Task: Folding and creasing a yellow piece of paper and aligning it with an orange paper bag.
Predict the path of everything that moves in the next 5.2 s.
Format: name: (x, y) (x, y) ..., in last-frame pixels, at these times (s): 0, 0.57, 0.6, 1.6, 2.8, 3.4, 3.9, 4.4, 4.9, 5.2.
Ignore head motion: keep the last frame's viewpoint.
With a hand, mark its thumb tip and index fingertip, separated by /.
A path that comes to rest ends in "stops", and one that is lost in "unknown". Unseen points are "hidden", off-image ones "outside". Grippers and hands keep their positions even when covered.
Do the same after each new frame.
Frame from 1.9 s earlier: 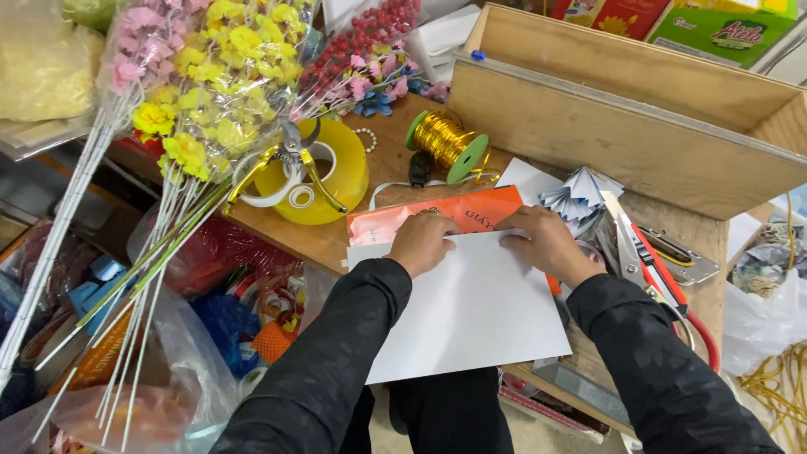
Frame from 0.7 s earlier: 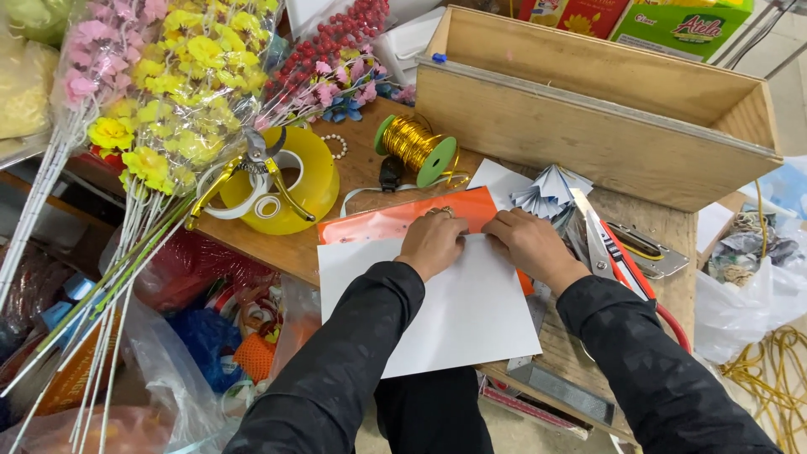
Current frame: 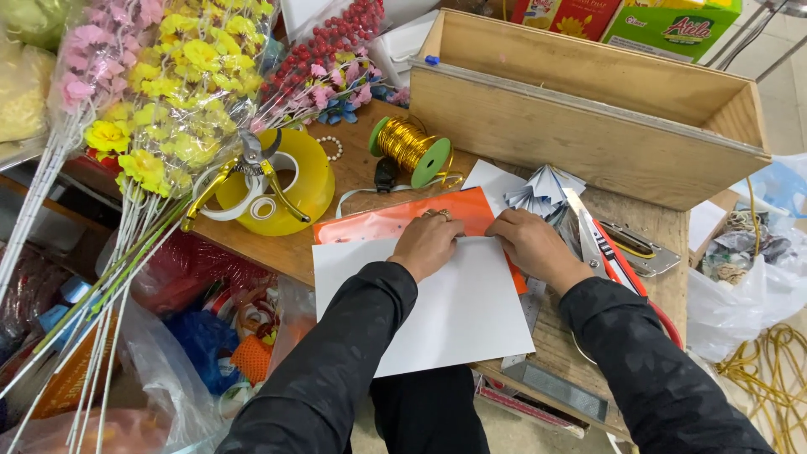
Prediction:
left hand: (450, 238)/(458, 237) (449, 238)/(456, 237) (449, 238)/(456, 237) (456, 241)/(467, 238) (463, 253)/(467, 240) (453, 252)/(466, 227) (418, 238)/(425, 240) (417, 238)/(420, 245) (391, 245)/(399, 252) (381, 254)/(388, 258)
right hand: (503, 237)/(493, 236) (501, 237)/(489, 235) (501, 236)/(489, 233) (513, 247)/(488, 246) (519, 246)/(493, 238) (519, 245)/(491, 239) (516, 244)/(493, 239) (451, 238)/(453, 235) (457, 241)/(455, 240) (465, 244)/(457, 246)

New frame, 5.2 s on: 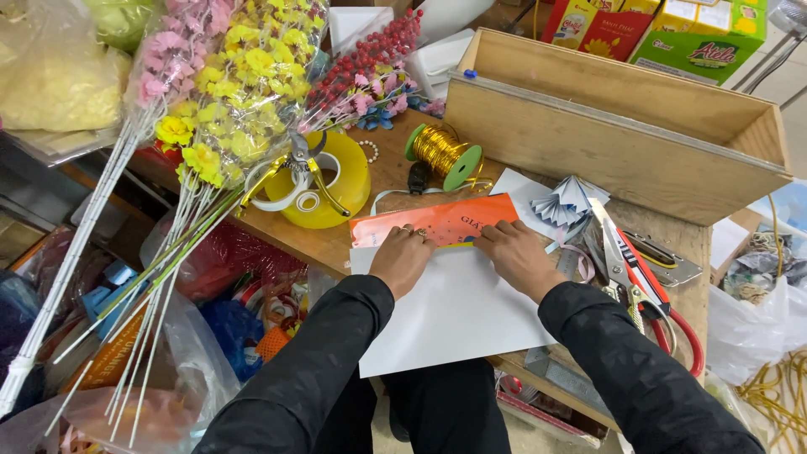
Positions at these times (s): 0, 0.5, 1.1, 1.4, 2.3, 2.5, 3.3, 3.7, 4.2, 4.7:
left hand: (414, 254)/(421, 258) (394, 254)/(399, 258) (372, 250)/(378, 253) (379, 250)/(381, 253) (364, 254)/(369, 255) (363, 254)/(368, 258) (366, 267)/(368, 253) (412, 266)/(413, 241) (409, 273)/(411, 245) (409, 274)/(412, 248)
right hand: (495, 248)/(487, 251) (497, 248)/(488, 251) (486, 249)/(479, 242) (415, 251)/(410, 236) (430, 246)/(422, 245) (431, 246)/(423, 246) (436, 257)/(422, 251) (436, 261)/(423, 251) (479, 254)/(455, 236) (533, 243)/(519, 220)

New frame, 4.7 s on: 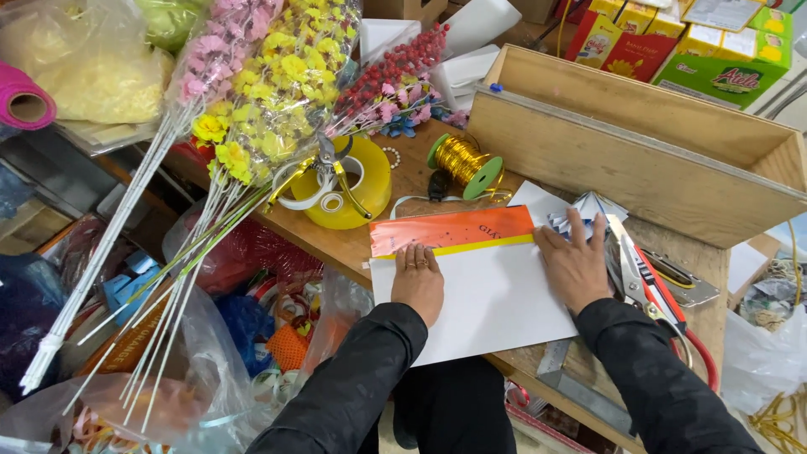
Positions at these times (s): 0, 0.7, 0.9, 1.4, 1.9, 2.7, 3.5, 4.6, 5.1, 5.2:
left hand: (422, 277)/(425, 251) (419, 279)/(418, 251) (397, 284)/(396, 253) (375, 290)/(363, 256) (391, 287)/(398, 261) (429, 282)/(432, 254) (418, 290)/(430, 256) (391, 307)/(397, 268) (376, 316)/(381, 282) (389, 307)/(383, 272)
right hand: (546, 253)/(533, 229) (442, 271)/(445, 247) (442, 271)/(445, 247) (441, 272)/(444, 248) (442, 273)/(443, 250) (457, 266)/(463, 241) (496, 262)/(496, 246) (515, 260)/(519, 235) stops

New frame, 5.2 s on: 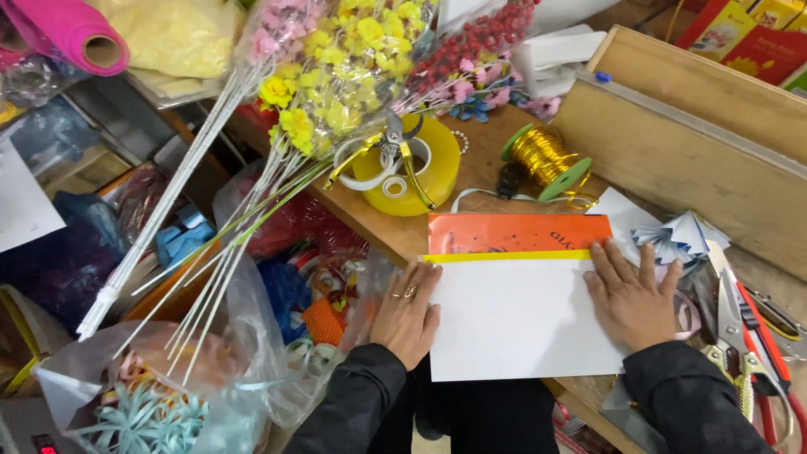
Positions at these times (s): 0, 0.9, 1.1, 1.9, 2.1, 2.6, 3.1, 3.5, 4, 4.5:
yellow paper sheet with white back: (523, 314) (516, 313) (508, 310) (511, 313) (504, 310) (510, 310) (521, 310) (514, 314) (519, 322) (556, 364)
left hand: (438, 305)/(436, 267) (459, 292)/(450, 257) (459, 294)/(449, 258) (459, 295)/(448, 259) (460, 295)/(448, 259) (455, 295)/(441, 261) (456, 297)/(442, 262) (455, 298)/(442, 262) (530, 262)/(526, 240) (620, 313)/(611, 299)
right hand: (584, 275)/(590, 241) (584, 271)/(600, 240) (556, 277)/(575, 238) (568, 266)/(581, 235) (569, 268)/(582, 237) (565, 268)/(578, 236) (481, 289)/(483, 249) (575, 258)/(574, 227) (580, 266)/(582, 248) (635, 284)/(634, 292)

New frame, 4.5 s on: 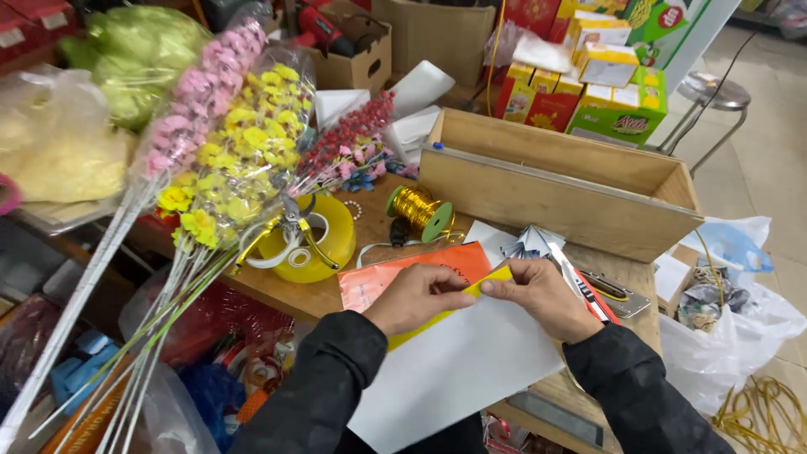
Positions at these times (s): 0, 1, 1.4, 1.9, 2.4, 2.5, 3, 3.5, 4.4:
yellow paper sheet with white back: (448, 357) (436, 315) (425, 286) stops
left hand: (476, 302)/(472, 295) (422, 283)/(424, 279) (406, 332)/(417, 320) (414, 316)/(408, 324) (410, 317)/(406, 318) (416, 319)/(409, 318) (446, 316)/(440, 313) (445, 317)/(433, 314) (442, 320)/(429, 314)
right hand: (483, 280)/(488, 287) (466, 285)/(461, 280) (460, 321)/(452, 323) (453, 314)/(453, 316) (449, 310)/(456, 309) (449, 310)/(454, 308) (464, 307)/(469, 313) stops

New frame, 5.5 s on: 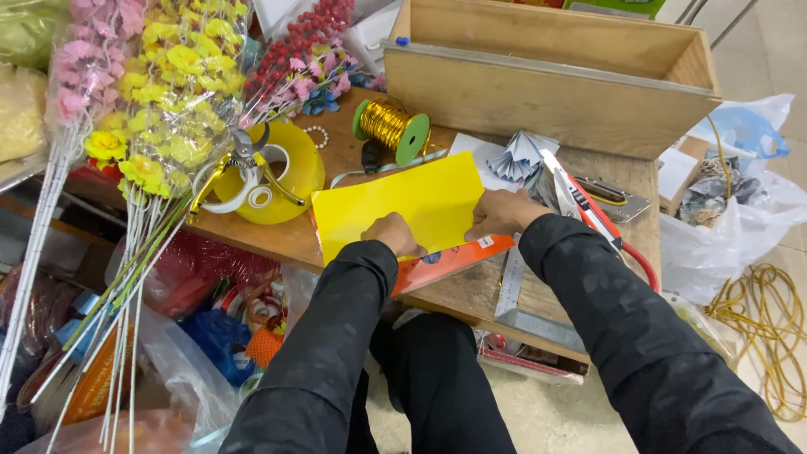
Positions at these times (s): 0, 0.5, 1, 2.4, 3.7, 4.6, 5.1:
left hand: (425, 254)/(405, 243) (428, 255)/(405, 242) (429, 255)/(406, 244) (429, 256)/(401, 237) (384, 269)/(385, 255) (403, 260)/(399, 254) (402, 266)/(382, 248)
right hand: (464, 236)/(483, 232) (470, 236)/(490, 231) (471, 233)/(491, 230) (484, 238)/(505, 212) (431, 272)/(427, 250) (433, 276)/(426, 252) (418, 286)/(416, 260)

